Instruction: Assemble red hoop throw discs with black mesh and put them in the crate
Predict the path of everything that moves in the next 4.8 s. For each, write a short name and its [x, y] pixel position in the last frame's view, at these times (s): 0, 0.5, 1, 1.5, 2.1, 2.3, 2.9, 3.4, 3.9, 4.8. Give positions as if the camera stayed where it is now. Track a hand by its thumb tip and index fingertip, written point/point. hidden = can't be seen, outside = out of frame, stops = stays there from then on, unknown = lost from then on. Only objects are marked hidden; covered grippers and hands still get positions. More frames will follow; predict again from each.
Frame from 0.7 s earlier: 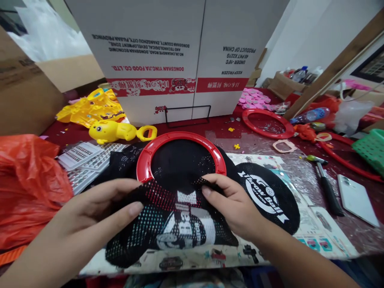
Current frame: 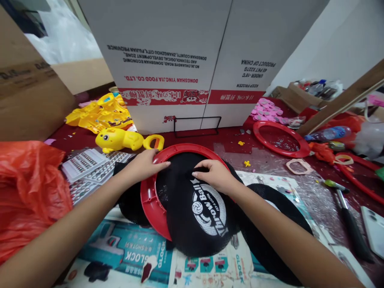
red plastic hoop: [187, 192] [189, 230] [185, 226] [182, 218] [184, 216] [182, 214] [182, 219] [182, 217] [181, 219] [181, 221]
black mesh disc with logo: [198, 204] [172, 276] [183, 217] [179, 211] [182, 209] [181, 206] [183, 208] [183, 207] [184, 208] [185, 210]
left hand: [169, 159]/[161, 154] [158, 199]/[151, 182] [166, 178]/[160, 187] [162, 173]/[159, 182] [163, 173]/[159, 181] [163, 175]/[167, 170] [168, 180]/[173, 171] [169, 184]/[175, 171] [169, 184]/[175, 171] [181, 179]/[180, 169]
right hand: [193, 172]/[193, 171] [178, 281]/outside [170, 176]/[171, 179] [169, 173]/[172, 179] [174, 171]/[175, 176] [179, 166]/[177, 171] [177, 166]/[179, 172] [186, 164]/[186, 171] [187, 164]/[189, 170] [190, 165]/[190, 170]

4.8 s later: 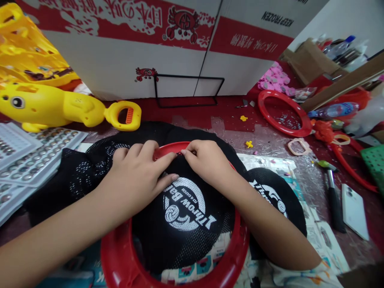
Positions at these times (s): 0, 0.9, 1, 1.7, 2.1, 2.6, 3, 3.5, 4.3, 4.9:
red plastic hoop: [175, 220] [173, 216] [172, 215] [174, 216] [173, 215] [172, 216] [171, 214] [171, 213] [168, 223] [178, 214]
black mesh disc with logo: [180, 210] [181, 205] [181, 205] [182, 204] [182, 204] [182, 205] [181, 204] [182, 205] [168, 212] [176, 207]
left hand: [172, 170]/[171, 155] [191, 150]/[183, 155] [191, 150]/[184, 155] [191, 150]/[191, 149] [191, 153]/[200, 153] [190, 153]/[202, 155] [188, 154]/[200, 155] [188, 155]/[197, 155] unknown
right hand: [185, 149]/[185, 156] [200, 152]/[198, 158] [200, 152]/[198, 158] [206, 153]/[203, 157] [211, 152]/[207, 159] [211, 154]/[208, 157] [216, 162]/[212, 161] [215, 167]/[218, 172] [198, 176]/[199, 180] [202, 166]/[190, 161]

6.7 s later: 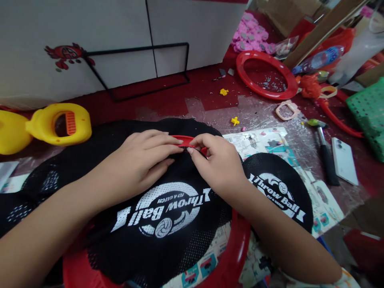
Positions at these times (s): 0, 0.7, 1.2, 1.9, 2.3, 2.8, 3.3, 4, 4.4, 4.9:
red plastic hoop: [157, 226] [156, 226] [151, 228] [165, 228] [166, 222] [166, 222] [171, 217] [169, 219] [167, 220] [173, 220]
black mesh disc with logo: [162, 213] [161, 213] [158, 215] [166, 216] [168, 211] [168, 210] [171, 210] stops
left hand: [170, 159]/[182, 150] [168, 159]/[181, 153] [164, 159]/[173, 146] [197, 151]/[188, 155] [197, 146]/[187, 150] [196, 145]/[187, 149] [196, 159]/[204, 158] [194, 163]/[204, 157] [195, 162]/[201, 157] [194, 156]/[201, 148]
right hand: [193, 147]/[189, 148] [193, 145]/[187, 144] [200, 171]/[204, 176] [204, 172]/[200, 165] [211, 162]/[198, 154] [209, 166]/[200, 160] [218, 161]/[213, 169] [217, 158]/[214, 166] [218, 162]/[215, 168] [212, 170]/[216, 168]

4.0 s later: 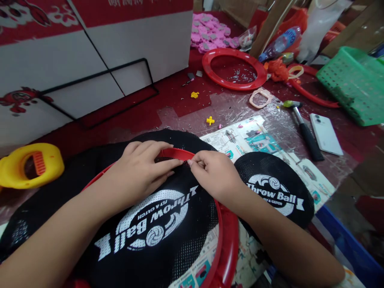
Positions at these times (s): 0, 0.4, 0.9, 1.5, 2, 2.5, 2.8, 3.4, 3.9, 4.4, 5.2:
red plastic hoop: [149, 234] [148, 235] [152, 234] [163, 266] [164, 260] [152, 243] [151, 239] [154, 236] [153, 237] [148, 239] [150, 240]
black mesh disc with logo: [150, 223] [149, 223] [148, 224] [149, 257] [151, 253] [148, 237] [147, 230] [149, 227] [149, 227] [146, 228] [143, 235]
left hand: [169, 170]/[181, 162] [171, 169]/[179, 162] [167, 164]/[176, 153] [113, 198]/[107, 172] [142, 180]/[148, 174] [142, 171]/[139, 173] [137, 161]/[138, 167] [132, 159]/[133, 166] [131, 158]/[135, 162] [144, 172]/[155, 158] [135, 168]/[139, 155]
right hand: [193, 160]/[192, 168] [195, 164]/[194, 170] [188, 174]/[191, 170] [166, 188]/[170, 185] [161, 177]/[156, 174] [159, 170]/[148, 172] [158, 167]/[145, 163] [159, 167]/[147, 159] [164, 164]/[151, 156] [162, 151]/[168, 160] [172, 172]/[179, 179]

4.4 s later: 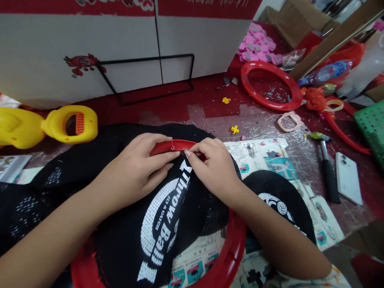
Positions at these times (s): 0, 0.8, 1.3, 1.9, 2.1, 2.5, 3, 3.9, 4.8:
red plastic hoop: [159, 226] [158, 228] [159, 245] [160, 228] stops
black mesh disc with logo: [159, 216] [153, 221] [152, 238] [157, 221] stops
left hand: [168, 164]/[180, 153] [160, 157]/[165, 145] [154, 168]/[152, 149] [172, 151]/[166, 153] [170, 148]/[166, 151] [168, 146]/[165, 151] [167, 144]/[162, 150] [175, 162]/[187, 151] [174, 155]/[181, 144]
right hand: [188, 149]/[190, 159] [191, 171]/[194, 179] [187, 173]/[183, 170] [185, 163]/[180, 161] [183, 162]/[178, 158] [185, 160]/[177, 152] [186, 158]/[177, 151] [196, 149]/[196, 160] [195, 164]/[198, 171]

